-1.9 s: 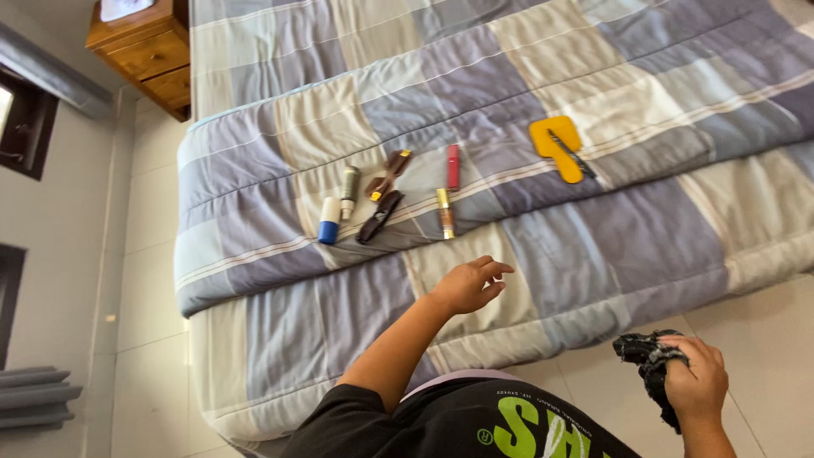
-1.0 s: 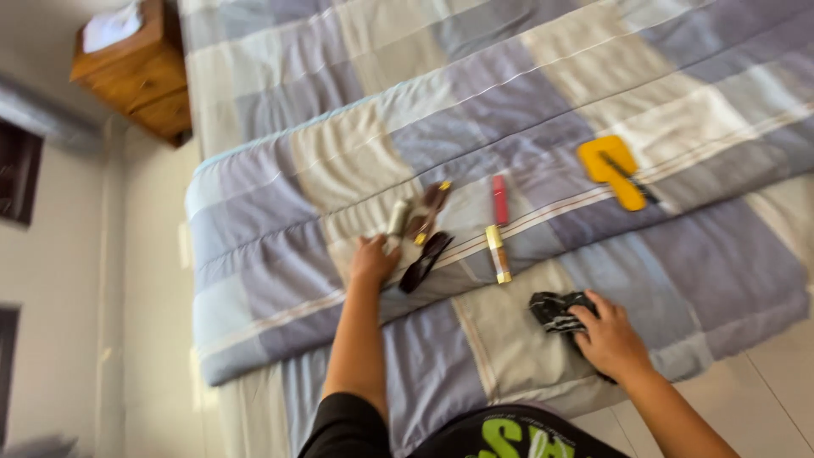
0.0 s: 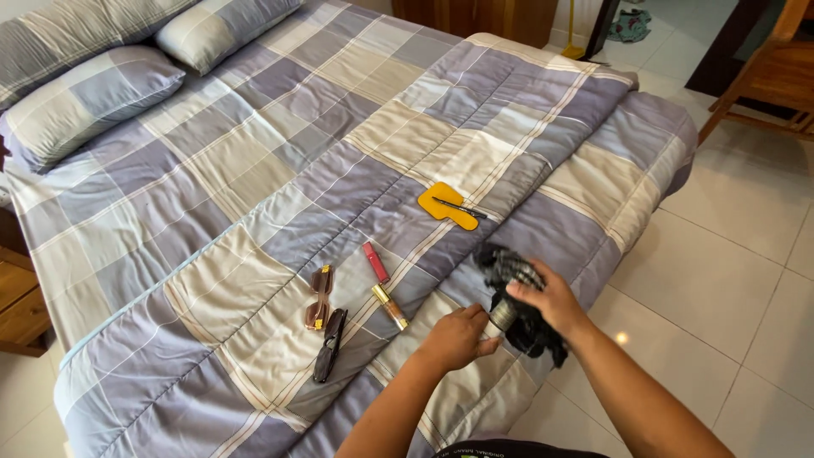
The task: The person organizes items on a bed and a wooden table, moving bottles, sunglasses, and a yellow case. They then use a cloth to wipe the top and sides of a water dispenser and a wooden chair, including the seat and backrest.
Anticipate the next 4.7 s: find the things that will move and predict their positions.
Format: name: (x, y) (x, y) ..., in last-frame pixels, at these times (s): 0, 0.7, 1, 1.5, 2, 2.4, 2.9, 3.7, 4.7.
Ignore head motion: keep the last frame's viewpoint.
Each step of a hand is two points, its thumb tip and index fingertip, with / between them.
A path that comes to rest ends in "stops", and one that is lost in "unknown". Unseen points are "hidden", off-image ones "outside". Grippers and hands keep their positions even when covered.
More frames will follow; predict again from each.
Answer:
black plaid cloth: (521, 303) (596, 307) (647, 373) outside outside outside outside outside outside
white bottle with blue cap: hidden hidden hidden (785, 409) outside outside outside outside outside
small clear bottle with white cap: (499, 319) (571, 334) (650, 351) outside outside outside outside outside outside
left hand: (499, 344)/(482, 326) (562, 365)/(549, 342) (631, 389)/(615, 367) outside/(810, 410) outside outside outside outside outside
right hand: (515, 278)/(509, 266) (601, 306)/(597, 295) (680, 354)/(669, 339) outside outside outside outside outside outside

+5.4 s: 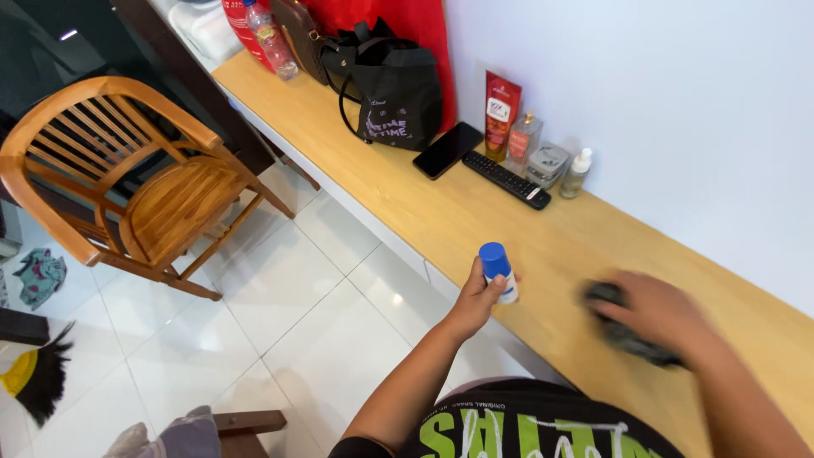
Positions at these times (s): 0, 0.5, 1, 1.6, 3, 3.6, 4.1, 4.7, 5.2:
black plaid cloth: (628, 328) outside stops
white bottle with blue cap: (499, 271) (629, 298) (608, 238) (592, 195) hidden hidden hidden hidden hidden
left hand: (504, 276)/(504, 259) (615, 330)/(608, 257) (563, 335)/(560, 300) (560, 338)/(560, 301) outside outside outside outside outside
right hand: (594, 306)/(603, 286) (617, 325)/(622, 293) (587, 247)/(612, 238) (585, 214)/(603, 207) (451, 348)/(433, 316) outside outside outside outside

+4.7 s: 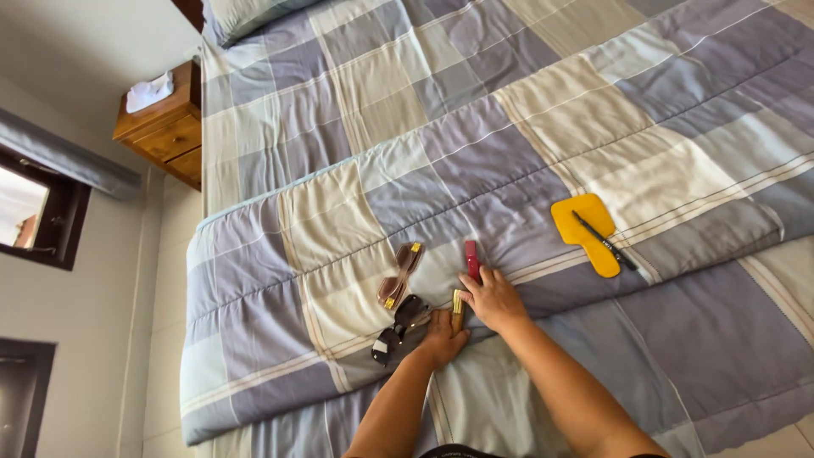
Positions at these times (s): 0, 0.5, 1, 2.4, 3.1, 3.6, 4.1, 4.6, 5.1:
gold cosmetic tube: (457, 309) (450, 313) outside hidden hidden hidden hidden hidden hidden
red cosmetic tube: (472, 260) (550, 388) outside hidden hidden hidden hidden hidden hidden
left hand: (469, 334)/(455, 316) (455, 336)/(444, 328) outside unknown
right hand: (460, 293)/(457, 268) (552, 408)/(571, 380) outside unknown

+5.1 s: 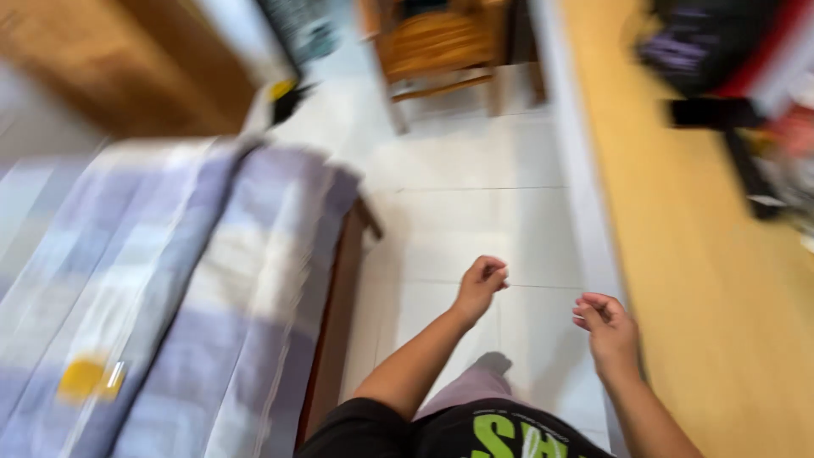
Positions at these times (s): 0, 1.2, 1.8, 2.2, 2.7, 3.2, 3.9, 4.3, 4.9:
brown sunglasses: hidden outside outside outside outside (190, 387) (448, 334) (501, 278) (652, 262)
black sunglasses: hidden outside outside outside (99, 406) (303, 337) (759, 311) (769, 286) (787, 264)
left hand: (504, 271)/(502, 267) outside outside outside outside (166, 407)/(184, 380) (417, 311)/(430, 302) (475, 256)/(483, 247) (637, 228)/(645, 232)
right hand: (585, 304)/(584, 297) outside outside outside (141, 396)/(143, 393) (338, 355)/(335, 344) (762, 336)/(774, 339) (772, 312)/(786, 317) (721, 311)/(741, 310)

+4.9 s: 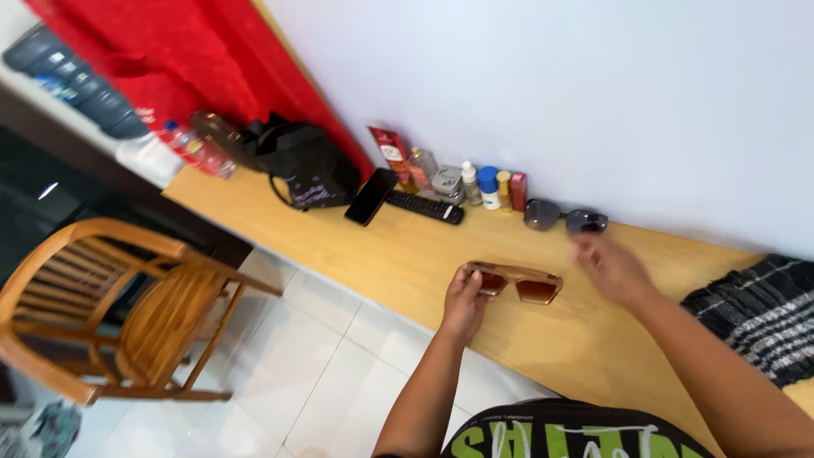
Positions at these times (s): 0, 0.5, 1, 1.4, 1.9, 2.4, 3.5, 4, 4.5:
brown sunglasses: (514, 282) (570, 246) (561, 237) (513, 260) stops
yellow hand mirror with black pen: outside outside outside outside outside outside outside outside (561, 453)
left hand: (476, 271)/(482, 264) (541, 249)/(525, 219) (533, 264)/(517, 224) (471, 328)/(455, 303) outside outside outside outside outside
right hand: (575, 256)/(577, 239) (602, 255)/(609, 239) (605, 243)/(631, 233) (511, 305)/(516, 293) (410, 444)/(393, 409) outside outside outside outside/(596, 447)

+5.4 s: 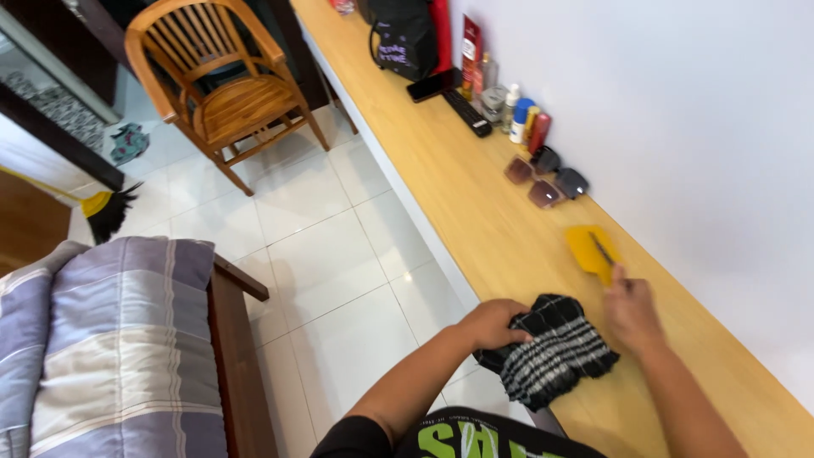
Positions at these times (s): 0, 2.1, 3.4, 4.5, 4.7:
black plaid cloth: (549, 352) (301, 183) (163, 166) (135, 138) (138, 150)
black bag with purple print: (404, 36) (324, 53) (120, 76) (92, 34) (102, 64)
left hand: (528, 342)/(529, 311) (259, 158)/(252, 147) (119, 141)/(107, 138) (92, 107)/(85, 107) (93, 119)/(87, 118)
right hand: (602, 290)/(615, 261) (311, 9)/(323, 9) (122, 41)/(111, 37) outside (82, 37)/(77, 33)

